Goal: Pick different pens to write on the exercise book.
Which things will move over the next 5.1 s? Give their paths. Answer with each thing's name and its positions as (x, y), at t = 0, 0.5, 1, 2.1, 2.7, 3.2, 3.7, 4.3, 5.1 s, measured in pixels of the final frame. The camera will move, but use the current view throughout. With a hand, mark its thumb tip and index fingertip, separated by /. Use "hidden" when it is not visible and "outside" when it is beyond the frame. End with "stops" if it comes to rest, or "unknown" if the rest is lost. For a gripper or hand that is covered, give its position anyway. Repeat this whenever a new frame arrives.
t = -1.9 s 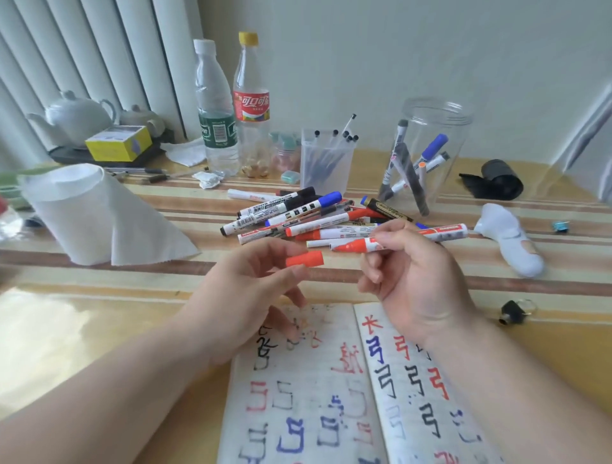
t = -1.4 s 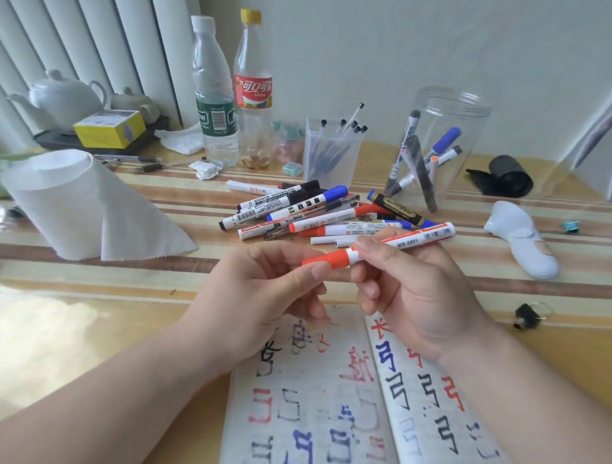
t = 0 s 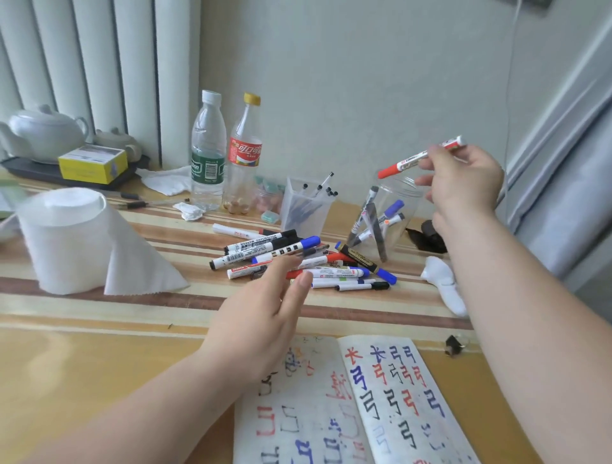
red-capped white marker: (421, 158) (403, 190) (388, 218) stops
white retractable marker with red button: (320, 259) (320, 259) (320, 259) (367, 340) (371, 334) (381, 337) (400, 287) (381, 325) (369, 327)
left hand: (306, 272)/(308, 259) (303, 274)/(308, 280) (276, 294)/(297, 291) (323, 323)/(337, 285) (338, 301)/(323, 273) (306, 275)/(306, 281) (310, 269)/(318, 287) (308, 271)/(319, 263) (300, 273)/(320, 268)
right hand: (435, 146)/(438, 152) (389, 201)/(400, 188) (337, 278)/(328, 266) (342, 351)/(343, 359) (357, 313)/(330, 311) (379, 284)/(389, 298) (400, 250)/(371, 286) (339, 343)/(339, 337) (332, 344)/(336, 346)

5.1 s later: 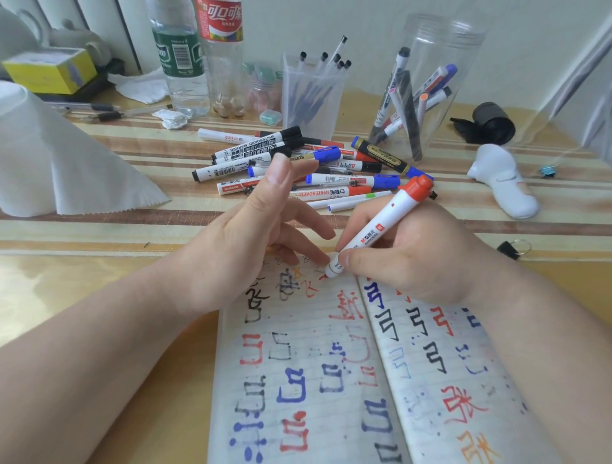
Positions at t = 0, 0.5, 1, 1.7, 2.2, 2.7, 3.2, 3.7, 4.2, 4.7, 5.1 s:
white retractable marker with red button: (379, 226) (388, 219) (383, 225) (389, 205) (382, 197) (419, 161) outside (420, 95) stops
slim white pen with blue band: (363, 203) (363, 203) (363, 203) (363, 203) (363, 203) (363, 203) (363, 203) (363, 203) (366, 205) (366, 142) (362, 153)
left hand: (277, 158)/(322, 162) (280, 163)/(323, 163) (289, 157)/(327, 163) (277, 161)/(321, 170) (274, 159)/(319, 169) (265, 148)/(317, 156) (270, 154)/(324, 165) (271, 152)/(319, 160) (266, 141)/(319, 168) (323, 196)/(322, 197) (312, 190)/(308, 219)
right hand: (338, 256)/(342, 258) (346, 250)/(351, 253) (340, 261)/(354, 262) (430, 128)/(401, 210) (396, 138)/(376, 181) (424, 112)/(435, 147) outside (373, 180)/(367, 181) (364, 213)/(362, 211) (374, 135)/(373, 141) (341, 161)/(333, 175)

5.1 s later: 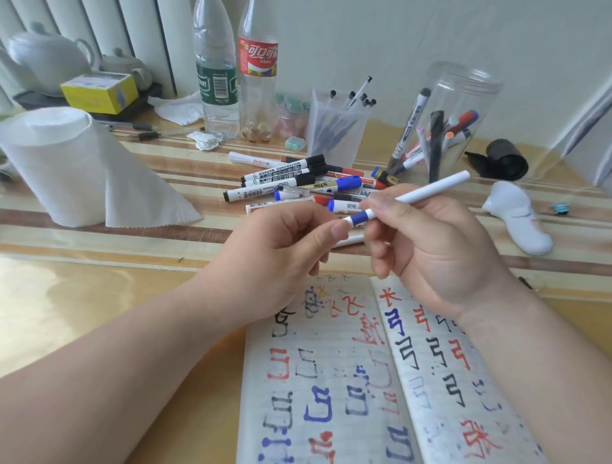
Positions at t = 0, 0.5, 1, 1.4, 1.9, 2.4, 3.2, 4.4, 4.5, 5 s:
slim white pen with blue band: (404, 200) (467, 173) (344, 281) (341, 285) (320, 299) (322, 302) (337, 280) (386, 212) (385, 208) (443, 120)
white cap of blue pen: (343, 223) hidden hidden hidden hidden hidden (313, 222) (328, 237) (331, 234) (388, 129)
left hand: (344, 221)/(337, 247) (286, 182)/(274, 229) (308, 209)/(288, 246) (311, 216)/(289, 247) (311, 216)/(286, 247) (312, 216)/(292, 249) (309, 221)/(296, 246) (324, 239)/(316, 258) (327, 238)/(321, 257) (340, 241)/(345, 234)
right hand: (372, 197)/(364, 209) (424, 166)/(418, 182) (310, 309)/(317, 305) (303, 308)/(312, 306) (280, 319)/(287, 315) (287, 323)/(291, 322) (301, 305)/(306, 310) (348, 220)/(356, 235) (338, 216)/(347, 225) (431, 122)/(425, 114)

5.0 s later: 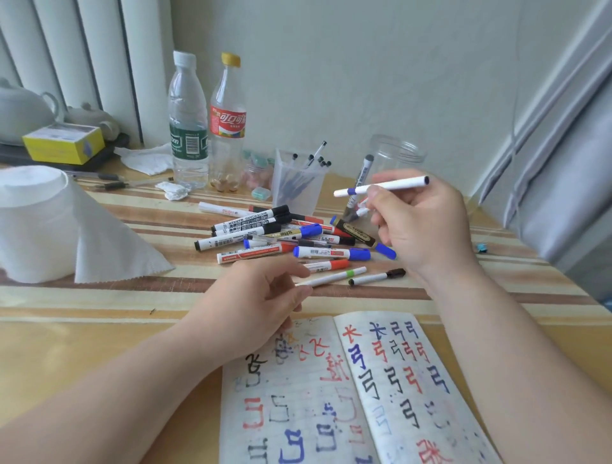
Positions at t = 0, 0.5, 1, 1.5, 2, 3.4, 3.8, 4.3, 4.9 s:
slim white pen with blue band: (382, 187) (391, 143) (365, 187) stops
slim white pen with black ends: (375, 277) (375, 277) (373, 280) (348, 245) (346, 262) (296, 345) (297, 349) (303, 341) (304, 337)
black pen cap: (396, 274) (396, 274) (359, 270) (318, 266) (312, 271) (304, 259) (304, 259) (304, 261) (301, 267)
left hand: (306, 286)/(311, 280) (306, 291)/(309, 294) (296, 282)/(303, 290) (305, 281)/(294, 298) (302, 277)/(297, 301) (292, 268)/(281, 304) (292, 266)/(279, 303) (293, 270)/(284, 303) (288, 283)/(291, 290)
right hand: (373, 189)/(368, 183) (410, 133)/(421, 111) (382, 280)/(366, 276) (333, 249)/(335, 253) (326, 261)/(319, 273) (279, 356)/(279, 361) (279, 360)/(280, 367) (290, 357)/(292, 361) (287, 351)/(287, 354)

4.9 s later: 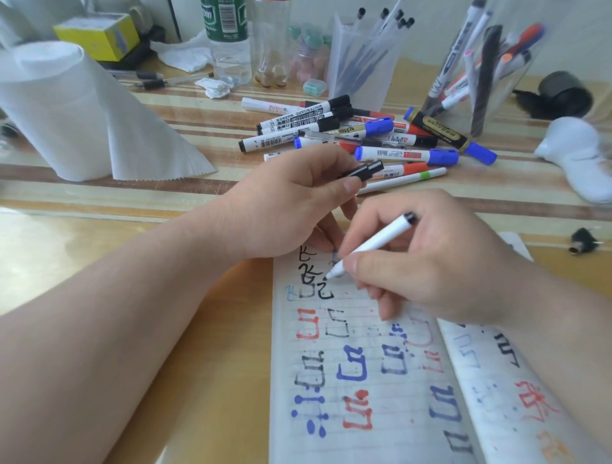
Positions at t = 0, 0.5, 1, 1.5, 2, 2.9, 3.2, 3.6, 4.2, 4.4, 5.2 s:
slim white pen with black ends: (371, 246) (366, 251) (419, 202) (453, 162) (455, 160) (436, 136) (428, 136) (460, 100) hidden hidden hidden
black pen cap: (365, 171) (368, 174) (367, 175) (375, 177) (368, 186) (370, 167) (367, 164) (385, 129) hidden hidden hidden
slim white pen with green band: (402, 181) (402, 181) (402, 181) (402, 181) (402, 181) (402, 181) (402, 181) (402, 181) (402, 181) (402, 181) (423, 143)
white cap of green pen: (438, 172) (438, 172) (438, 172) (438, 172) (438, 172) (438, 172) (438, 172) (438, 172) (438, 172) (438, 172) (370, 192)
left hand: (350, 183)/(353, 193) (351, 183)/(353, 194) (355, 184)/(356, 191) (368, 190)/(377, 182) (363, 194)/(367, 196) (370, 182)/(373, 186) (368, 127)/(381, 125) (361, 140)/(366, 122) (334, 104)/(354, 102) (329, 119)/(349, 134) (378, 188)/(359, 193)
right hand: (348, 261)/(348, 265) (346, 264)/(348, 270) (396, 215)/(396, 221) (423, 171)/(426, 171) (427, 169)/(431, 170) (403, 132)/(394, 151) (417, 134)/(407, 144) (443, 97)/(436, 103) outside (415, 123)/(410, 110) (421, 107)/(393, 150)

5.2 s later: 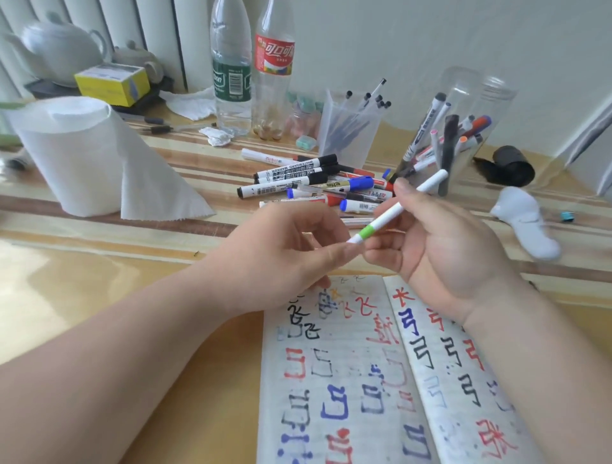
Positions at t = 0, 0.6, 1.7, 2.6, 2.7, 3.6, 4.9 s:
slim white pen with green band: (397, 209) (422, 223) (392, 282) (383, 287) (383, 288) (387, 281) (447, 228)
left hand: (361, 244)/(344, 246) (362, 236)/(348, 256) (336, 216)/(321, 250) (342, 225)/(328, 256) (342, 225)/(328, 257) (343, 227)/(331, 258) (352, 259)/(350, 259)
right hand: (395, 182)/(373, 213) (379, 221)/(367, 234) (356, 310)/(353, 306) (347, 310)/(348, 309) (344, 311)/(348, 308) (352, 305)/(356, 305) (396, 236)/(400, 241)

